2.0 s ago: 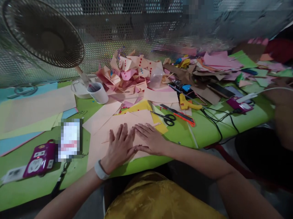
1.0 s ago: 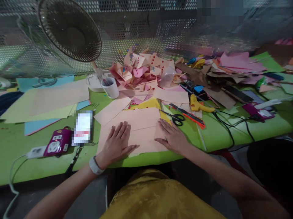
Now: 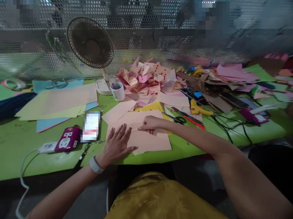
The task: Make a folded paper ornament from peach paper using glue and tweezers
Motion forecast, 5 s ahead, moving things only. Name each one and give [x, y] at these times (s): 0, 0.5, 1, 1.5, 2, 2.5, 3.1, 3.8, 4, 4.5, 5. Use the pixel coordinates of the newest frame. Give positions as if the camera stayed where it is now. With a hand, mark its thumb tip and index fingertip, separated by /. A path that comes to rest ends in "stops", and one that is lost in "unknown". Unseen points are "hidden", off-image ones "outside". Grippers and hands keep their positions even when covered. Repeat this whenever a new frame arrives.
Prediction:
folded peach paper: [136, 121] [143, 121] [144, 116] [144, 117] [144, 118] [140, 120] [142, 116] [141, 119] [141, 121] [141, 120] [142, 118]
left hand: [134, 147]/[132, 128] [134, 147]/[133, 127] [135, 135]/[134, 122] [152, 126]/[144, 132] [148, 128]/[138, 131] [124, 132]/[114, 133] [136, 126]/[128, 133] [138, 112]/[136, 116] [139, 113]/[137, 117] [140, 117]/[139, 116] [143, 119]/[141, 115]
right hand: [138, 130]/[147, 132] [155, 129]/[165, 130] [154, 126]/[161, 128] [148, 127]/[157, 128] [148, 127]/[157, 127] [148, 127]/[157, 127] [149, 121]/[153, 119] [152, 117]/[140, 114] [144, 124]/[137, 124] [144, 127]/[138, 127] [146, 127]/[140, 127]

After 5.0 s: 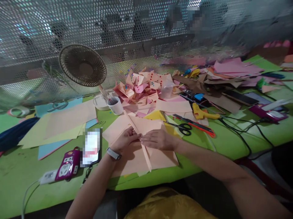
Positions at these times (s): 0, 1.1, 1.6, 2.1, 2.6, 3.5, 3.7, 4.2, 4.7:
folded peach paper: [143, 134] [152, 136] [155, 142] [154, 142] [154, 143] [141, 125] stops
left hand: [143, 135]/[142, 130] [151, 143]/[153, 140] [151, 137]/[150, 144] [151, 137]/[146, 146] [151, 140]/[146, 147] [140, 129]/[143, 131] [139, 128]/[142, 128] [138, 128]/[141, 130] [139, 129]/[141, 131]
right hand: [148, 144]/[141, 145] [150, 123]/[149, 125] [145, 133]/[157, 133] [145, 131]/[157, 132] [145, 130]/[160, 131] [148, 123]/[145, 126] [149, 122]/[146, 122] [153, 119]/[151, 120] [155, 117]/[155, 120]

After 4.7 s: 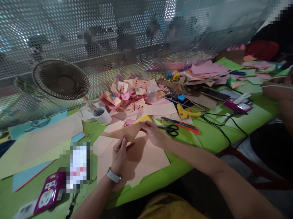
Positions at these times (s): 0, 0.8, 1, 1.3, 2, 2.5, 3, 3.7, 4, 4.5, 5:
folded peach paper: [126, 132] [126, 130] [125, 130] [125, 129] [128, 130] [131, 133] [130, 126] [128, 131] [128, 131] [129, 137] [127, 142]
black-handled scissors: [168, 128] [168, 128] [168, 128] [168, 128] [168, 128] [168, 128] [168, 128] [168, 128] [168, 128] [167, 129] [167, 135]
left hand: [126, 137]/[129, 140] [125, 137]/[128, 137] [125, 136]/[129, 137] [125, 137]/[126, 138] [125, 138]/[129, 138] [134, 147]/[130, 135] [118, 135]/[122, 131] [121, 137]/[120, 132] [122, 138]/[121, 133] [122, 139]/[122, 138] [122, 139]/[122, 138]
right hand: [141, 123]/[141, 126] [131, 137]/[135, 138] [133, 134]/[135, 137] [138, 126]/[137, 126] [149, 111]/[147, 112] [140, 124]/[138, 128] [135, 129]/[139, 129] [237, 67]/[231, 70] outside [174, 133]/[173, 129] unknown

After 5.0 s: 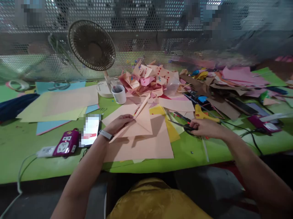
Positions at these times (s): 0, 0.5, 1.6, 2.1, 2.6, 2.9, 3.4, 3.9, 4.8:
folded peach paper: [139, 123] [140, 120] [142, 122] [142, 122] [140, 119] [140, 115] [140, 114] [131, 106] [130, 107]
black-handled scissors: [178, 129] [177, 136] [166, 139] [164, 139] [161, 136] [159, 131] [156, 131] [148, 125] [148, 126]
left hand: [135, 120]/[134, 119] [135, 118]/[136, 117] [136, 119]/[136, 117] [135, 119]/[135, 116] [131, 111]/[134, 112] [134, 121]/[133, 116] [138, 118]/[137, 120] [136, 115]/[136, 118] [135, 115]/[137, 117]

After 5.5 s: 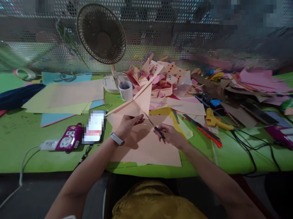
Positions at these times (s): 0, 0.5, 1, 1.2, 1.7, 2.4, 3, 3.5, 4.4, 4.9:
folded peach paper: [138, 106] [138, 105] [138, 106] [138, 105] [140, 107] [143, 108] [144, 110] [144, 111] [144, 111] [140, 112]
left hand: [144, 115]/[143, 118] [144, 115]/[143, 119] [144, 115]/[143, 119] [144, 116]/[143, 119] [146, 118]/[145, 121] [148, 120]/[148, 124] [151, 122]/[149, 129] [152, 124]/[151, 130] [154, 125]/[153, 131] [149, 119]/[148, 124]
right hand: [153, 132]/[158, 134] [153, 133]/[158, 134] [153, 133]/[158, 134] [153, 133]/[158, 134] [153, 133]/[157, 134] [153, 132]/[157, 133] [153, 131]/[157, 133] [154, 131]/[157, 132] [154, 130]/[157, 132] [158, 130]/[161, 132]

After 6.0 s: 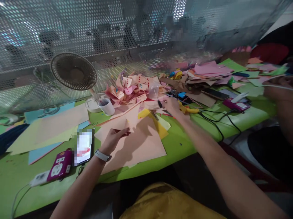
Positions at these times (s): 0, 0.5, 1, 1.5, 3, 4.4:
folded peach paper: [126, 119] [128, 131] [136, 128] stops
left hand: [129, 129]/[130, 131] [135, 145]/[135, 153] [131, 134]/[131, 131] [129, 132]/[131, 131] [128, 138]/[131, 137] [130, 139]/[135, 135]
right hand: [161, 103]/[162, 103] [144, 135]/[140, 135] [141, 130]/[142, 132] [140, 132]/[137, 132] [139, 132]/[138, 132] [137, 138]/[136, 133]

